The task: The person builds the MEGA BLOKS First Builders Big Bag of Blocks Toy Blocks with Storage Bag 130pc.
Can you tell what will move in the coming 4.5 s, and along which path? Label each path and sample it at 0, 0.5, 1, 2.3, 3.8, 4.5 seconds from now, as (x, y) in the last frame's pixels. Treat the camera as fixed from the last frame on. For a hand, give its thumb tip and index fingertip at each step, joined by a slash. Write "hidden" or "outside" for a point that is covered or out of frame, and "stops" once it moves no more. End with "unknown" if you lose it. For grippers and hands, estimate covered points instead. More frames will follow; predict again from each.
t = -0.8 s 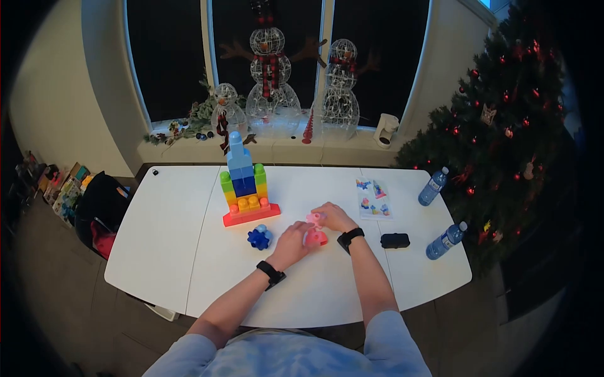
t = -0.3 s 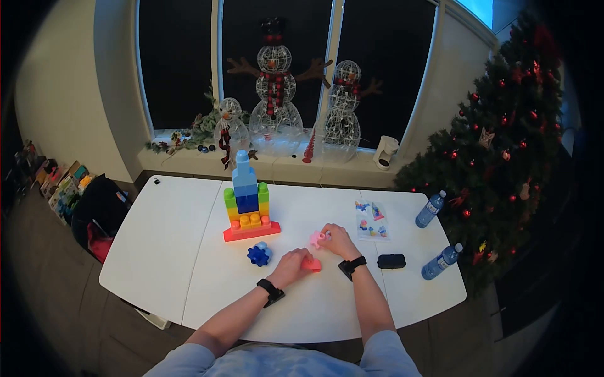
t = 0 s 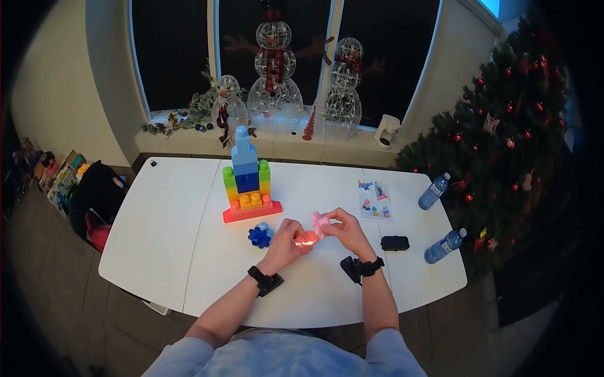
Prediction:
pink gear piece: (319, 224) (288, 242) (275, 258) (291, 275) (300, 254) (287, 233)
coral red block: (306, 239) hidden hidden (282, 269) (302, 244) (296, 226)
dark blue gear on light blue block: (260, 236) (260, 236) (260, 236) (260, 236) (240, 200) (241, 203)
left hand: (309, 246)/(302, 232) (295, 245)/(288, 222) (288, 259)/(283, 233) (291, 287)/(290, 252) (246, 209)/(239, 185) (244, 213)/(240, 188)
right hand: (321, 225)/(323, 220) (293, 249)/(295, 230) (279, 269)/(281, 250) (286, 280)/(293, 254) (299, 252)/(308, 238) (293, 231)/(303, 216)

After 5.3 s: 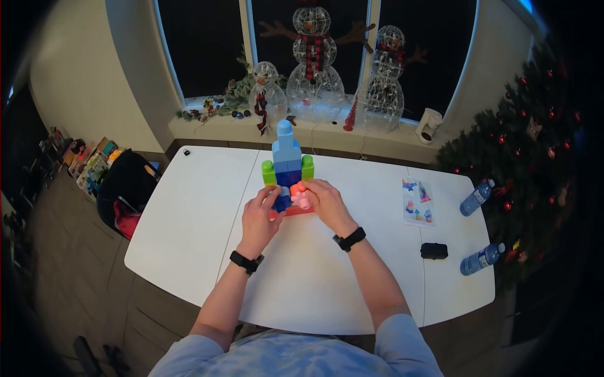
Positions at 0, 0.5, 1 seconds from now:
left hand: (282, 212)/(279, 186) (283, 214)/(280, 186) (255, 233)/(238, 201)
right hand: (309, 193)/(304, 179) (311, 198)/(303, 182) (360, 232)/(362, 214)

